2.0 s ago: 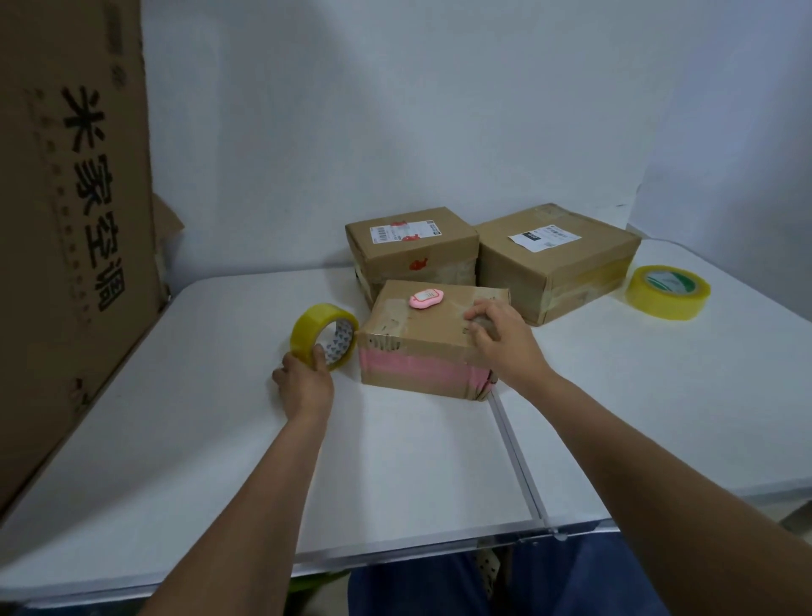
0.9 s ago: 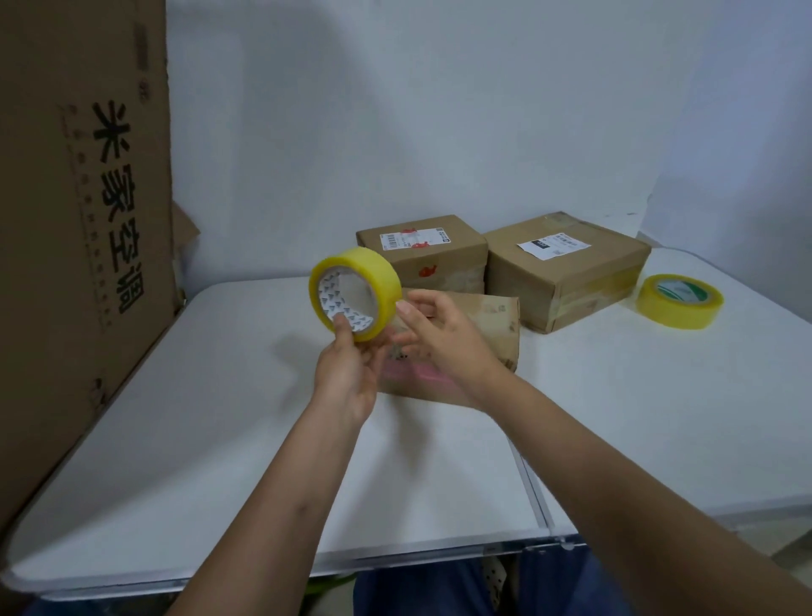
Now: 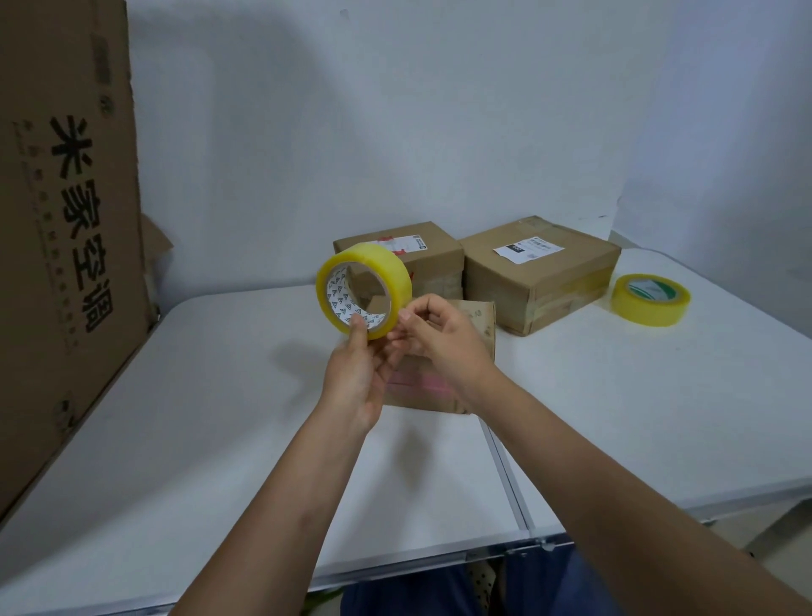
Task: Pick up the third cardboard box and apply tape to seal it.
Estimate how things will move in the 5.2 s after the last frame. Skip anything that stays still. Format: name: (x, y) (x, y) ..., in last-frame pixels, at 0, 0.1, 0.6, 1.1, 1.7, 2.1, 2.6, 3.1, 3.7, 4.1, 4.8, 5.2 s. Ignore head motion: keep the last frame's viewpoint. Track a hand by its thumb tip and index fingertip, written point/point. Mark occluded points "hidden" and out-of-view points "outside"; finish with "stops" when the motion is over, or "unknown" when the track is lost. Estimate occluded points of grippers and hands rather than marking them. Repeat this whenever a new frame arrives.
yellow tape roll with white core: (364, 291) (365, 291) (417, 313) (416, 365) (415, 377) (415, 391) (416, 411) (421, 408) (425, 413) (432, 424) (441, 429) (446, 425)
left hand: (358, 315)/(389, 318) (362, 316)/(393, 320) (378, 317)/(403, 374) (384, 336)/(406, 311) (390, 347)/(415, 314) (389, 366)/(410, 339) (391, 381)/(411, 360) (400, 395)/(410, 380) (396, 392)/(400, 401) (419, 384)/(412, 395) (417, 323)/(410, 327) (452, 303)/(445, 307)
right hand: (399, 312)/(400, 321) (402, 314)/(403, 321) (425, 288)/(414, 301) (430, 359)/(405, 344) (422, 374)/(405, 360) (422, 385)/(404, 373) (430, 412)/(396, 395) (411, 417)/(410, 382) (405, 431)/(413, 395) (414, 419)/(418, 398) (422, 394)/(414, 408) (443, 379)/(430, 387)

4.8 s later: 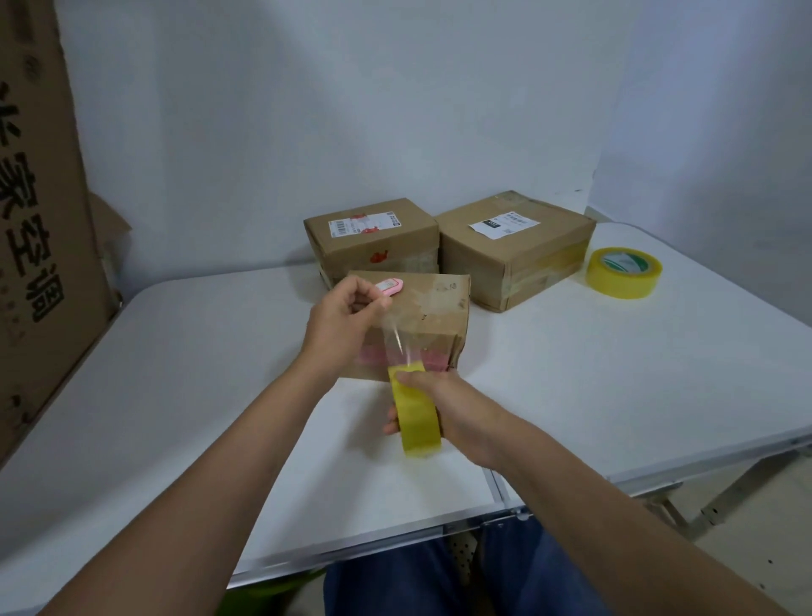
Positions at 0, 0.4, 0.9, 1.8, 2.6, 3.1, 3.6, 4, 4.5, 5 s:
yellow tape roll with white core: (415, 408) (420, 402) (428, 389) (440, 397) (456, 392) (450, 409) (442, 396) stops
cardboard box with pink tape: (401, 325) (401, 325) (401, 325) (408, 330) (395, 335) (392, 331) (374, 325) stops
small pink cutter: (388, 287) (388, 287) (388, 287) (388, 287) (388, 287) (388, 287) (388, 287) (388, 287) (326, 269) (391, 247)
left hand: (388, 301)/(381, 306) (425, 280)/(418, 284) (429, 281)/(421, 286) (426, 289)/(436, 286) (418, 318)/(432, 303) (437, 330)/(436, 300) (420, 340)/(426, 299) (373, 320)/(385, 311) (314, 311)/(320, 307) (330, 313)/(341, 303)
right hand: (394, 373)/(387, 387) (416, 357)/(403, 366) (422, 343)/(407, 358) (427, 355)/(418, 371) (441, 350)/(434, 367) (437, 355)/(428, 383) (437, 267)/(434, 274) (413, 265)/(404, 266) (343, 299)/(345, 289) (407, 279)/(398, 249)

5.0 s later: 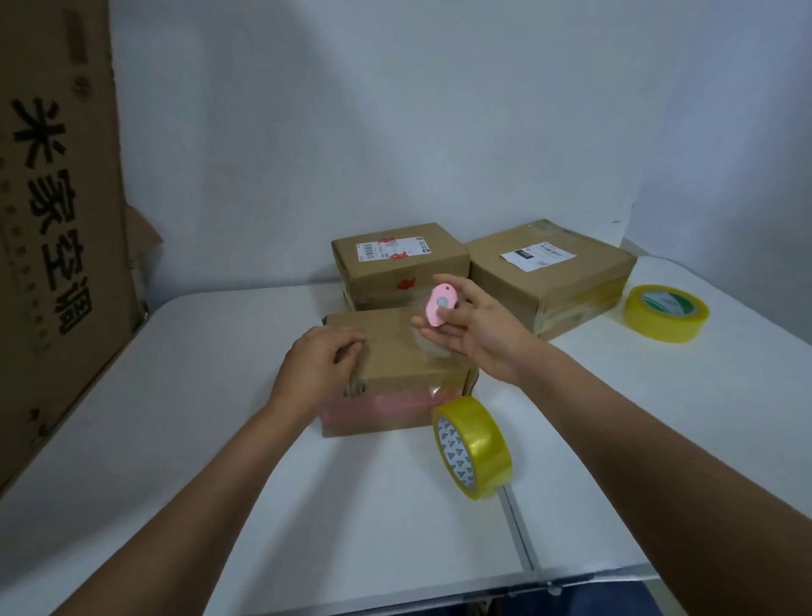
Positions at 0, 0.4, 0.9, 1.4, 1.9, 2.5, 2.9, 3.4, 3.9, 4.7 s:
yellow tape roll with white core: (472, 447) (472, 447) (472, 447) (472, 447) (469, 448) (442, 471) stops
small pink cutter: (440, 305) (497, 322) (458, 330) (457, 329) (445, 337) (443, 331) (465, 336) (449, 378) (467, 384) (421, 326)
left hand: (354, 344)/(366, 334) (421, 397)/(417, 342) (416, 341)/(425, 325) (395, 348)/(414, 347) (471, 405)/(472, 404) (452, 415)/(457, 422) (446, 404)/(451, 407) (448, 409)/(439, 411) (438, 415)/(426, 418) (442, 409)/(439, 412)
right hand: (437, 314)/(430, 282) (490, 320)/(482, 320) (455, 325)/(455, 328) (471, 324)/(449, 319) (438, 376)/(441, 351) (433, 371)/(438, 346) (466, 338)/(463, 327) (444, 378)/(440, 370) (462, 386)/(463, 387) (438, 346)/(432, 336)

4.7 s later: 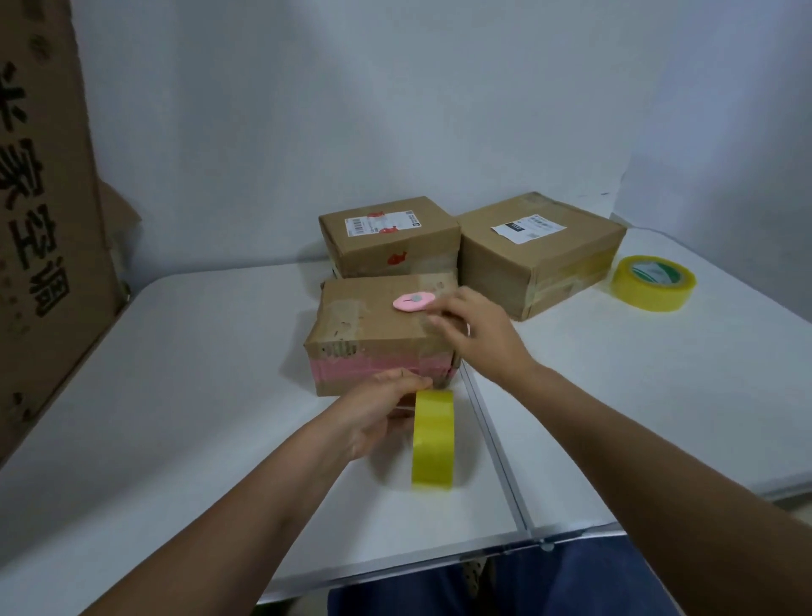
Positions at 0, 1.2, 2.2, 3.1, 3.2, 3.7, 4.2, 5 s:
yellow tape roll with white core: (433, 438) (429, 448) (572, 371) (561, 360) stops
cardboard box with pink tape: (382, 333) (382, 333) (382, 333) (382, 333) (382, 333) (382, 333) (387, 326) (401, 329)
small pink cutter: (414, 301) (414, 301) (414, 301) (414, 301) (414, 301) (412, 293) (476, 295) (453, 285)
left hand: (435, 380)/(433, 383) (406, 404)/(411, 410) (504, 371)/(514, 381) (488, 378)/(494, 375) (484, 378)/(496, 382) (381, 332)/(392, 327) (429, 348)/(427, 293) (371, 273)/(387, 289)
right hand: (430, 318)/(424, 308) (431, 341)/(425, 314) (527, 335)/(558, 343) (506, 324)/(539, 333) (499, 295)/(517, 304) (406, 291)/(413, 293) (489, 286)/(483, 272) (416, 289)/(418, 294)

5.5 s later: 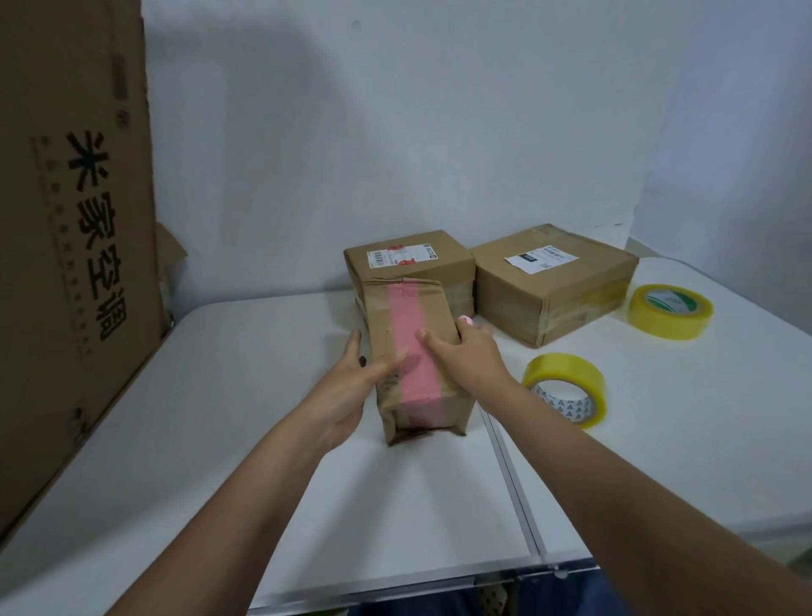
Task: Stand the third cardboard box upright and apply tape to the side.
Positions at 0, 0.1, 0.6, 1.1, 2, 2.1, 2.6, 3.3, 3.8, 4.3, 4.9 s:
yellow tape roll with white core: (565, 390) (565, 390) (565, 390) (565, 390) (565, 390) (565, 390) (565, 390) (565, 390) (565, 390) (563, 405) (557, 429)
cardboard box with pink tape: (417, 361) (417, 360) (423, 315) (421, 360) (443, 388) (443, 388) (436, 387) (440, 354) (449, 345) (437, 363) (437, 363)
small pink cutter: (466, 321) (465, 321) hidden hidden hidden hidden hidden (526, 282) (530, 274) stops
left hand: (420, 352)/(371, 328) (420, 352)/(398, 329) (392, 393)/(384, 315) (390, 328)/(391, 317) (433, 348)/(414, 313) (427, 343)/(408, 313) (443, 348)/(432, 323) (448, 322)/(429, 300) (442, 298)/(426, 279) (497, 439)/(515, 467) (498, 406)/(516, 424)
right hand: (421, 328)/(442, 326) (420, 328)/(443, 326) (502, 278)/(455, 304) (470, 299)/(446, 328) (445, 329)/(462, 343) (450, 325)/(465, 347) (470, 315)/(462, 334) (532, 283)/(521, 279) (532, 287)/(532, 296) (526, 359)/(546, 357) (508, 368)/(521, 393)

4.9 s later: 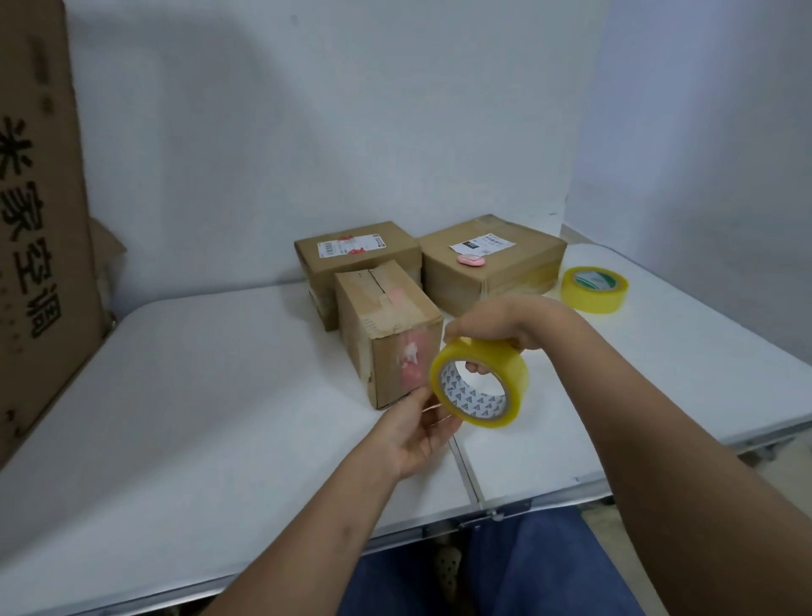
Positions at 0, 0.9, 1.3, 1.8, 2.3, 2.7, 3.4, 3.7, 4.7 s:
yellow tape roll with white core: (478, 381) (414, 307) (411, 281) (395, 290) (394, 292) (376, 281) (362, 288) stops
cardboard box with pink tape: (388, 333) (388, 333) (388, 333) (388, 333) (388, 333) (388, 333) (388, 333) (388, 333) (353, 352)
left hand: (440, 375)/(457, 392) (342, 239)/(343, 251) (350, 253)/(344, 266) (315, 265)/(314, 273) (313, 284)/(314, 293) (294, 277)/(304, 284) (299, 286)/(302, 295) (295, 290)/(297, 299) (310, 338)/(324, 334)
right hand: (444, 339)/(457, 361) (398, 250)/(413, 275) (395, 240)/(410, 267) (366, 247)/(401, 267) (375, 247)/(391, 264) (362, 245)/(377, 256) (342, 262)/(355, 270) (339, 266)/(357, 280) (336, 267)/(354, 281)

